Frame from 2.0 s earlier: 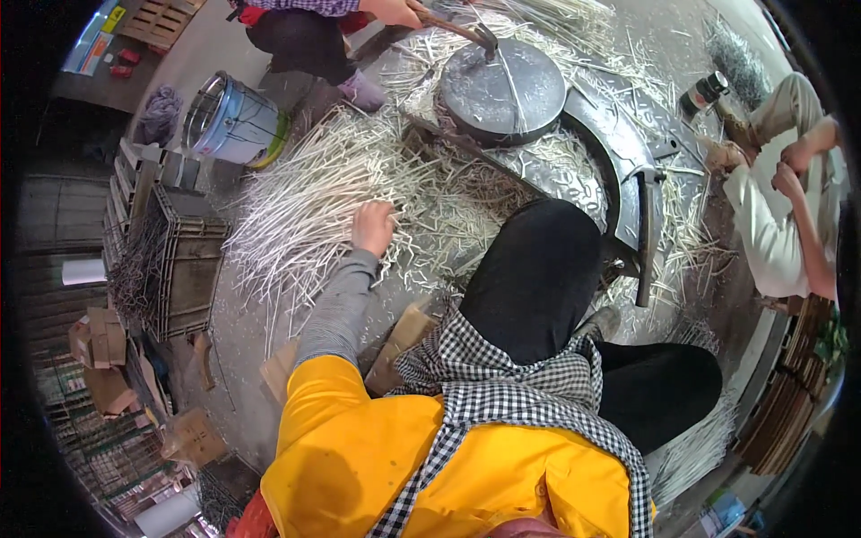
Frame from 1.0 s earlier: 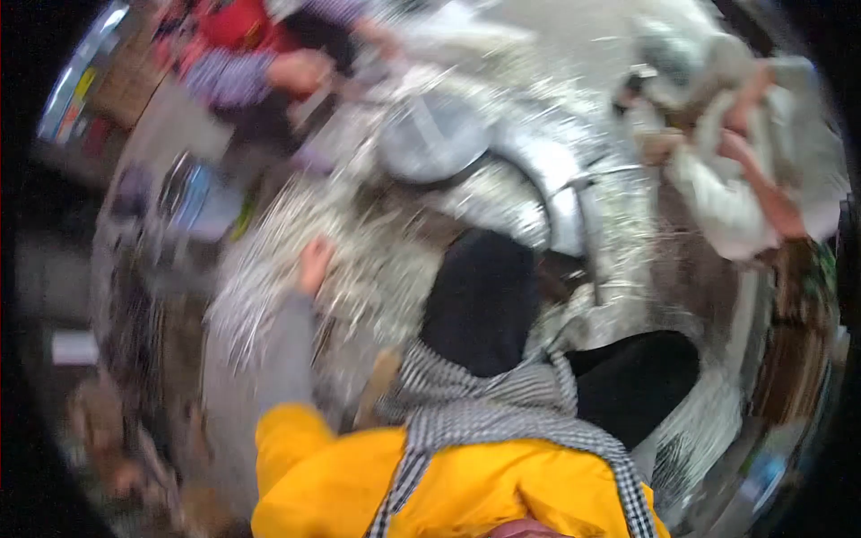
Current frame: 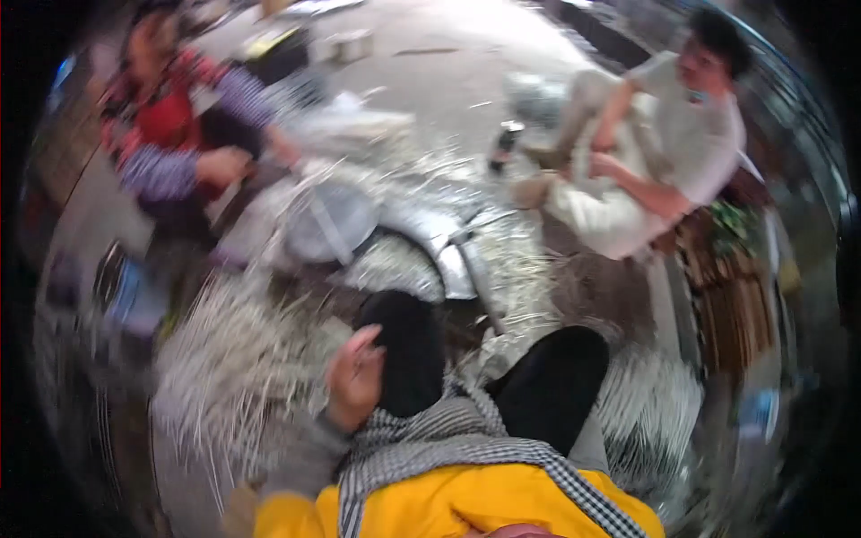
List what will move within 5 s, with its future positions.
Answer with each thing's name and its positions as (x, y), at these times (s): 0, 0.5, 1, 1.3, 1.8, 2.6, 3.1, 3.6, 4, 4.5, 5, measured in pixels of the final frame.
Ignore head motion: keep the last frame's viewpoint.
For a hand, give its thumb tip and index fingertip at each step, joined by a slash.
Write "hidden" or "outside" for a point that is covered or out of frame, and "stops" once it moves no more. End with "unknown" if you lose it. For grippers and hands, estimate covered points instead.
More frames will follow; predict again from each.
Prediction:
white-coated bent wire: hidden (346, 326) (373, 302) (411, 290) (448, 295) (437, 294) (482, 291) (428, 262) (370, 256) (402, 288) (388, 309)
claw hammer with dark handle: (478, 280) (478, 280) (478, 280) (478, 280) (478, 280) (478, 280) (478, 280) (478, 280) (469, 272) (500, 255) (495, 275)
left hand: (370, 352)/(365, 334) (483, 313)/(477, 294) (513, 339)/(507, 324) (512, 325)/(521, 302) (428, 303)/(419, 296) (418, 307)/(409, 308) (468, 300)/(455, 301) (398, 273)/(392, 277) (334, 304)/(336, 312) (367, 321)/(366, 331) (375, 322)/(368, 329)
right hand: (658, 346)/(655, 340) (629, 293)/(622, 286) (492, 271)/(484, 276) (510, 240)/(501, 247) (558, 201)/(544, 202) (545, 256)/(537, 256) (602, 286)/(588, 282) (570, 225)/(556, 220) (477, 304)/(491, 287) (488, 296)/(494, 297) (495, 310)/(497, 319)

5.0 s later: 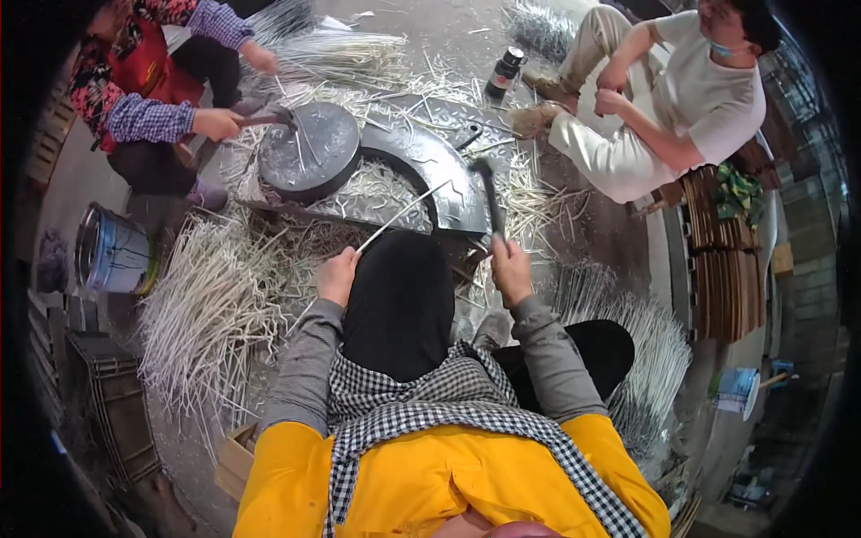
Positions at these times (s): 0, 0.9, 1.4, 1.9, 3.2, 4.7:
claw hammer with dark handle: (492, 204) (500, 196) (516, 196) (488, 230) (481, 219) (501, 157)
right hand: (491, 243)/(491, 254) (503, 234)/(501, 248) (503, 242)/(502, 252) (498, 252)/(499, 265) (493, 233)/(492, 244) (493, 208)/(485, 227)

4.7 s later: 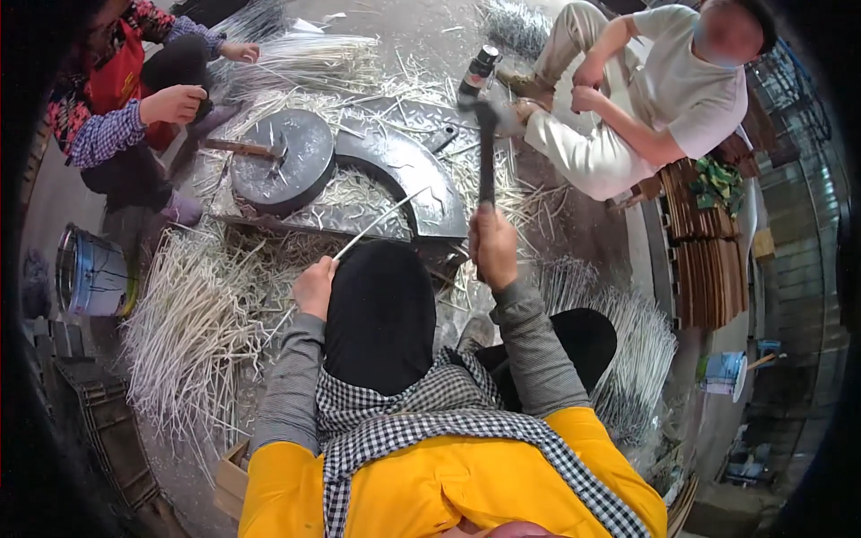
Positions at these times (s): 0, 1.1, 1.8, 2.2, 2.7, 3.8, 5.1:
white-coated bent wire: (350, 245) (357, 243) (362, 233) (362, 221) (366, 227) (373, 227) (379, 220)
claw hammer with dark handle: (487, 164) (456, 218) (498, 163) (499, 152) (511, 165) (457, 216) (453, 218)
left hand: (338, 264)/(328, 270) (351, 253)/(340, 258) (352, 248)/(342, 253) (353, 239)/(343, 243) (357, 238)/(346, 242) (364, 234)/(352, 239) (374, 223)/(365, 226)
right hand: (478, 216)/(470, 235) (471, 231)/(470, 248) (478, 216)/(469, 228) (484, 212)/(474, 229) (488, 217)/(473, 229) (463, 241)/(465, 260) (463, 239)/(465, 256)

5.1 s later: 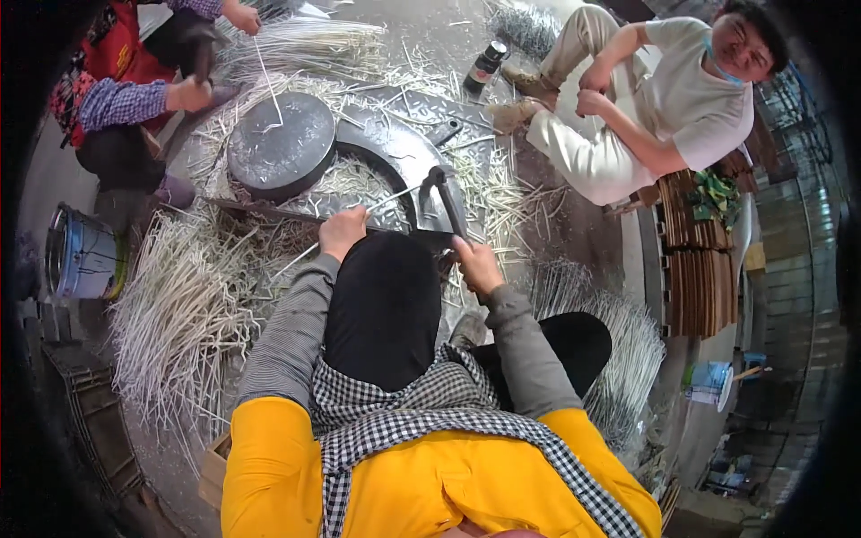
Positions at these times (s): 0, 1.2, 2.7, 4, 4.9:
claw hammer with dark handle: (449, 208) (458, 187) (461, 182) (476, 167) (495, 173)
left hand: (367, 210)/(357, 213) (373, 205)/(364, 208) (377, 212)/(367, 217) (373, 226)/(365, 230) (362, 234)/(356, 233)

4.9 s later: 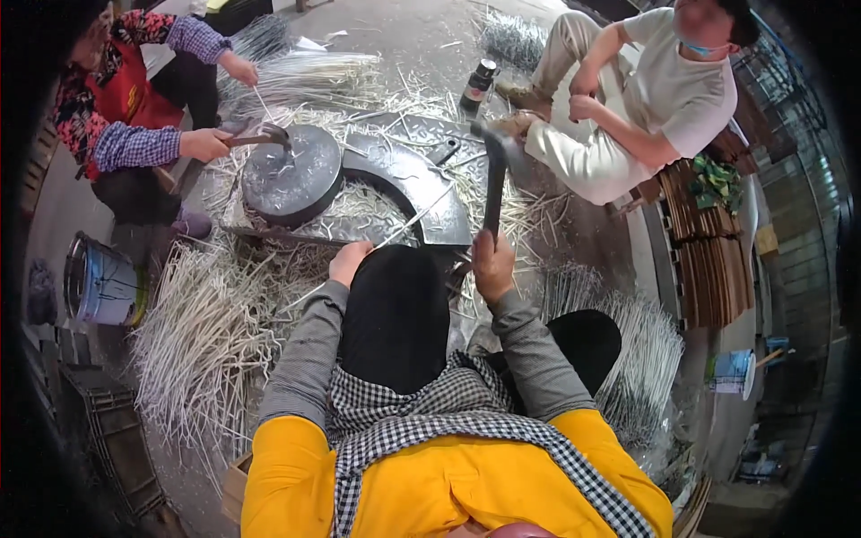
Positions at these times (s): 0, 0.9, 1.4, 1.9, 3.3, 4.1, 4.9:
white-coated bent wire: (387, 241) (391, 240) (393, 240) (393, 244) (393, 240) (395, 237) (355, 233)
claw hammer with dark handle: (494, 188) (501, 187) (470, 212) (465, 222) (483, 168) (468, 177) (460, 213)
left hand: (375, 256)/(370, 255) (371, 258)/(369, 254) (371, 261)/(368, 257) (369, 262)/(365, 261) (364, 267)/(357, 268) (365, 269)/(361, 270) (348, 248)/(344, 250)

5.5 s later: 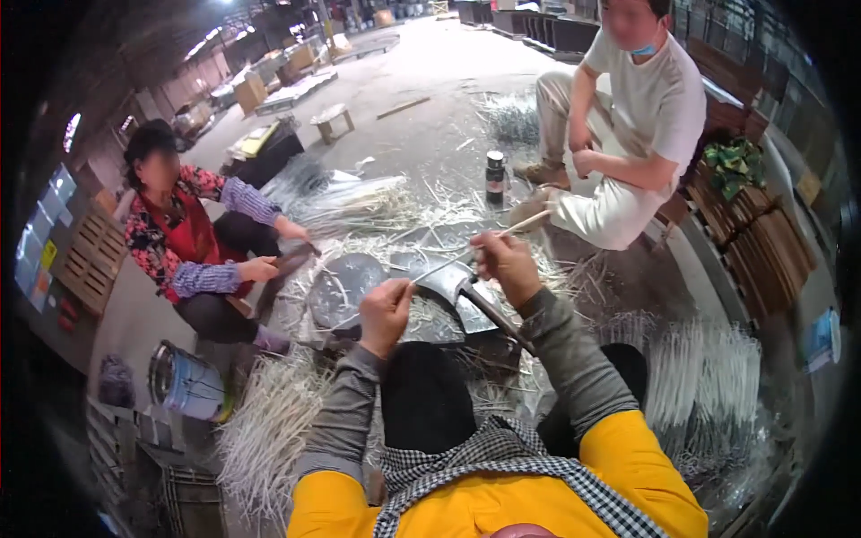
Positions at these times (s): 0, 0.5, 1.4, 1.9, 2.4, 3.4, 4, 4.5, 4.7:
white-coated bent wire: (428, 273) (453, 259) (438, 278) (445, 285) (441, 288) (430, 286) (464, 286) stops
strip of white wire coating: hidden hidden (586, 214) (588, 227) (588, 228) (563, 233) hidden hidden hidden
left hand: (407, 285)/(404, 284) (441, 271)/(435, 277) (426, 285)/(423, 289) (438, 290)/(432, 294) (439, 291)/(430, 296) (429, 289)/(422, 292) (450, 295)/(453, 314) stops
right hand: (486, 237)/(474, 239) (488, 255)/(486, 264) (557, 212)/(550, 210) (561, 216)/(559, 214) (554, 223)/(562, 227) (553, 238)/(559, 239) (491, 268)/(480, 263) (491, 258)/(482, 260) (493, 257)/(479, 260)

